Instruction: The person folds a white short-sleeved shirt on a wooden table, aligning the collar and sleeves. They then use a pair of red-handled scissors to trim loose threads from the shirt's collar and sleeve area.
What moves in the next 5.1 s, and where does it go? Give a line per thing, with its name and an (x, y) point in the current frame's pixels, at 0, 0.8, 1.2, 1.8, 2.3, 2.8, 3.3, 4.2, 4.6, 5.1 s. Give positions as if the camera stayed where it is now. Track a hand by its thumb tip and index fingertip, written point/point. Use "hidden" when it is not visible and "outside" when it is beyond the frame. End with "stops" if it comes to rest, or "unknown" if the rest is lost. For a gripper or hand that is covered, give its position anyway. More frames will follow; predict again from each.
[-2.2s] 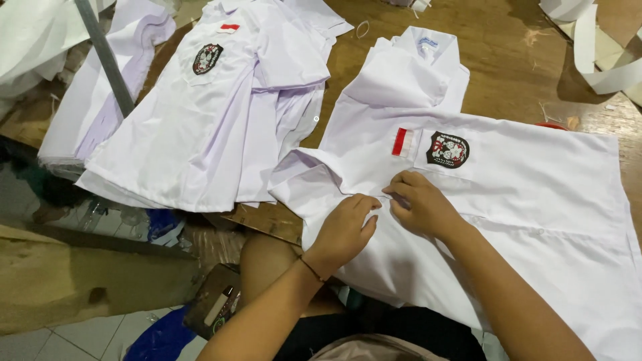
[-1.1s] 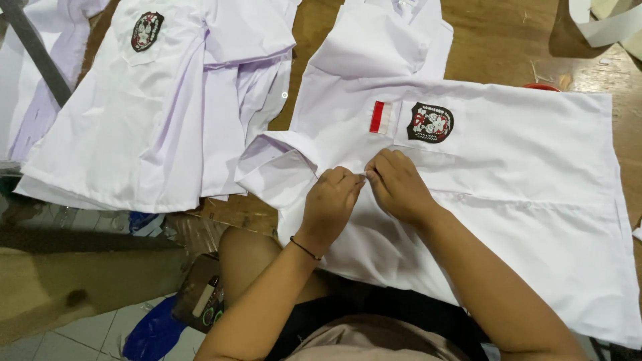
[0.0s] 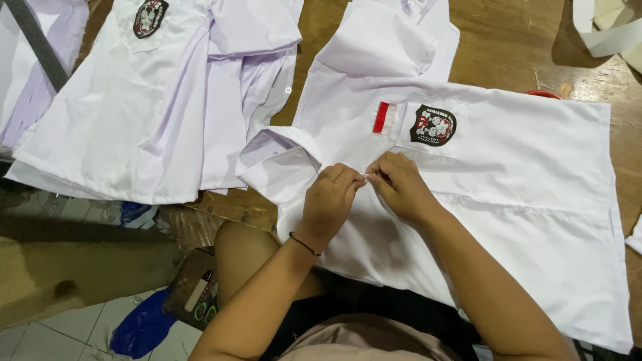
left hand: (361, 180)/(358, 184) (363, 181)/(356, 181) (363, 181)/(354, 187) (361, 182)/(358, 181) (363, 181)/(353, 173) (366, 185)/(353, 182) (362, 181)/(354, 179) (361, 179)/(359, 185) (354, 188)/(359, 189) (412, 193)/(415, 186)
right hand: (367, 177)/(371, 180) (369, 176)/(365, 171) (370, 177)/(367, 167) (366, 179)/(366, 168) (365, 185)/(362, 169) (366, 188)/(363, 161) (366, 182)/(367, 168) (369, 177)/(367, 182) (414, 194)/(415, 183) (435, 193)/(445, 202)

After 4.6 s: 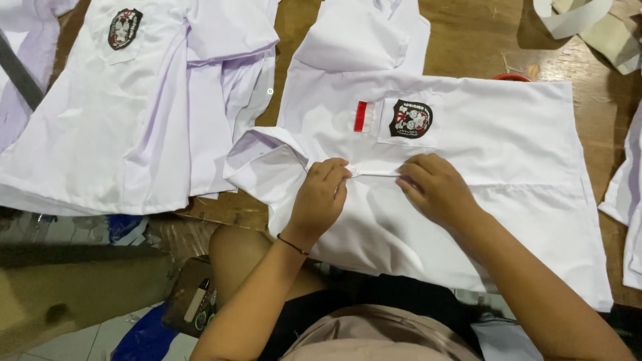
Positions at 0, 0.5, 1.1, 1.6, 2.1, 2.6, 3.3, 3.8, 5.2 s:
left hand: (342, 179)/(346, 180) (398, 180)/(400, 173) (400, 169)/(398, 169) (403, 172)/(402, 170) (401, 169)/(402, 167) (404, 176)/(402, 170) (405, 175)/(406, 171) (405, 177)/(408, 174) (405, 183)/(404, 177)
right hand: (399, 180)/(399, 170) (419, 178)/(429, 186) (406, 179)/(412, 177) (403, 178)/(409, 177) (407, 177)/(410, 175) (408, 174)/(414, 176) (405, 179)/(412, 170) (408, 177)/(415, 180) (414, 180)/(413, 181)

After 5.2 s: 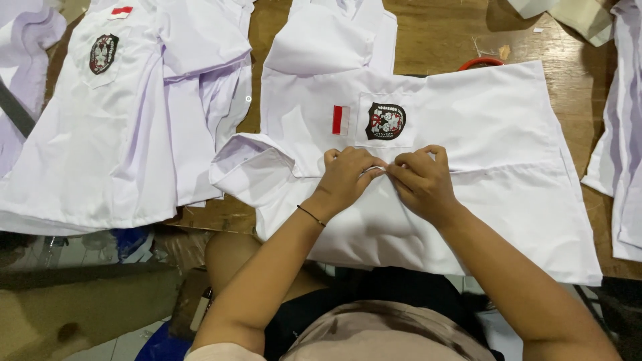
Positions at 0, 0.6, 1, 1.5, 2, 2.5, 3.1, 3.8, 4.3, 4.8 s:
white short-sleeved shirt with badge and flag patch: (395, 170) (401, 173) (406, 172) (413, 172) (421, 169) stops
left hand: (383, 173)/(382, 167) (387, 176)/(381, 176) (380, 179)/(381, 174) (429, 171)/(429, 164) (439, 170)/(435, 166) (438, 161)/(439, 164) (441, 169)/(437, 163) (443, 173)/(442, 166) (434, 172)/(435, 170) (441, 169)/(444, 167)
right hand: (389, 168)/(388, 169) (391, 169)/(391, 171) (421, 173)/(429, 158) (444, 181)/(448, 178) (445, 174)/(447, 174) (443, 177)/(449, 177) (449, 173)/(454, 176) (449, 172)/(452, 171) (446, 173)/(450, 173) (448, 166)/(454, 177)

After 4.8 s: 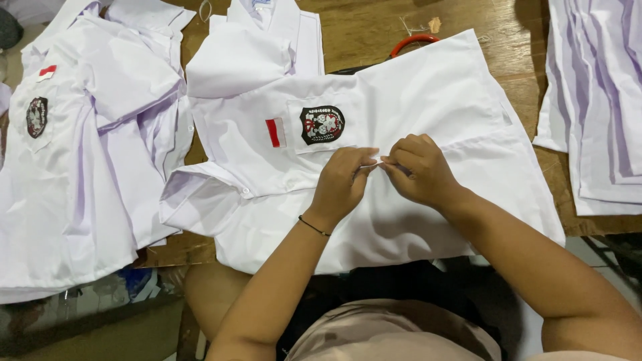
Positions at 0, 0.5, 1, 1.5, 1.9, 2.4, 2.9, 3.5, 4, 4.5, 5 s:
left hand: (373, 165)/(375, 163) (377, 165)/(379, 164) (375, 165)/(375, 169) (375, 167)/(373, 164) (374, 176)/(371, 160) (377, 184)/(367, 146) (420, 152)/(428, 142) (437, 154)/(435, 152) (438, 145)/(443, 149) (445, 155)/(444, 150) (448, 157)/(447, 150)
right hand: (382, 160)/(393, 170) (385, 159)/(392, 169) (385, 159)/(388, 171) (380, 163)/(380, 167) (384, 167)/(381, 162) (456, 165)/(461, 164) (459, 169)/(455, 158) (453, 161)/(456, 161) (451, 161)/(453, 155) stops

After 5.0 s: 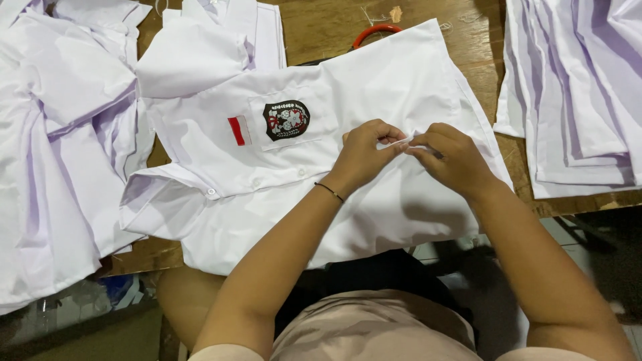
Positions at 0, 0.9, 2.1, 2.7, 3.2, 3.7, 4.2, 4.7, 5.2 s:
white short-sleeved shirt with badge and flag patch: (324, 166) (322, 168) (316, 172) (288, 187) (293, 184) (278, 191) (297, 185) (313, 175) (320, 173)
left hand: (405, 147)/(404, 140) (403, 148)/(398, 153) (389, 155)/(399, 145) (151, 221)/(146, 206) (137, 226)/(136, 215) (117, 244)/(113, 231) (273, 183)/(260, 151) (283, 180)/(270, 148) (287, 180)/(273, 149)
right hand: (410, 147)/(413, 144) (407, 146)/(414, 147) (405, 148)/(407, 147) (442, 123)/(461, 126) (466, 108)/(474, 101) (441, 103)/(442, 94) (278, 179)/(268, 146) (360, 143)/(367, 117) (486, 116)/(476, 98)

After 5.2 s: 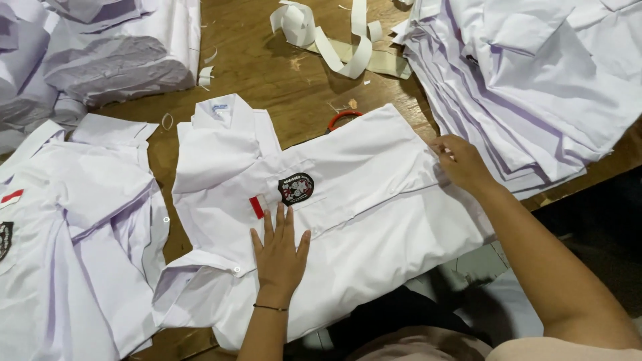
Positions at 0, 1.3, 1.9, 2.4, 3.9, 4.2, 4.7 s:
white short-sleeved shirt with badge and flag patch: (331, 223) (331, 225) (331, 223) (329, 222) (321, 228) stops
right hand: (442, 156)/(430, 145) (425, 146)/(430, 149) (433, 173)/(437, 165) (431, 160)/(435, 157) (404, 174)/(406, 151) (349, 169)/(350, 143) (350, 146)/(353, 128)

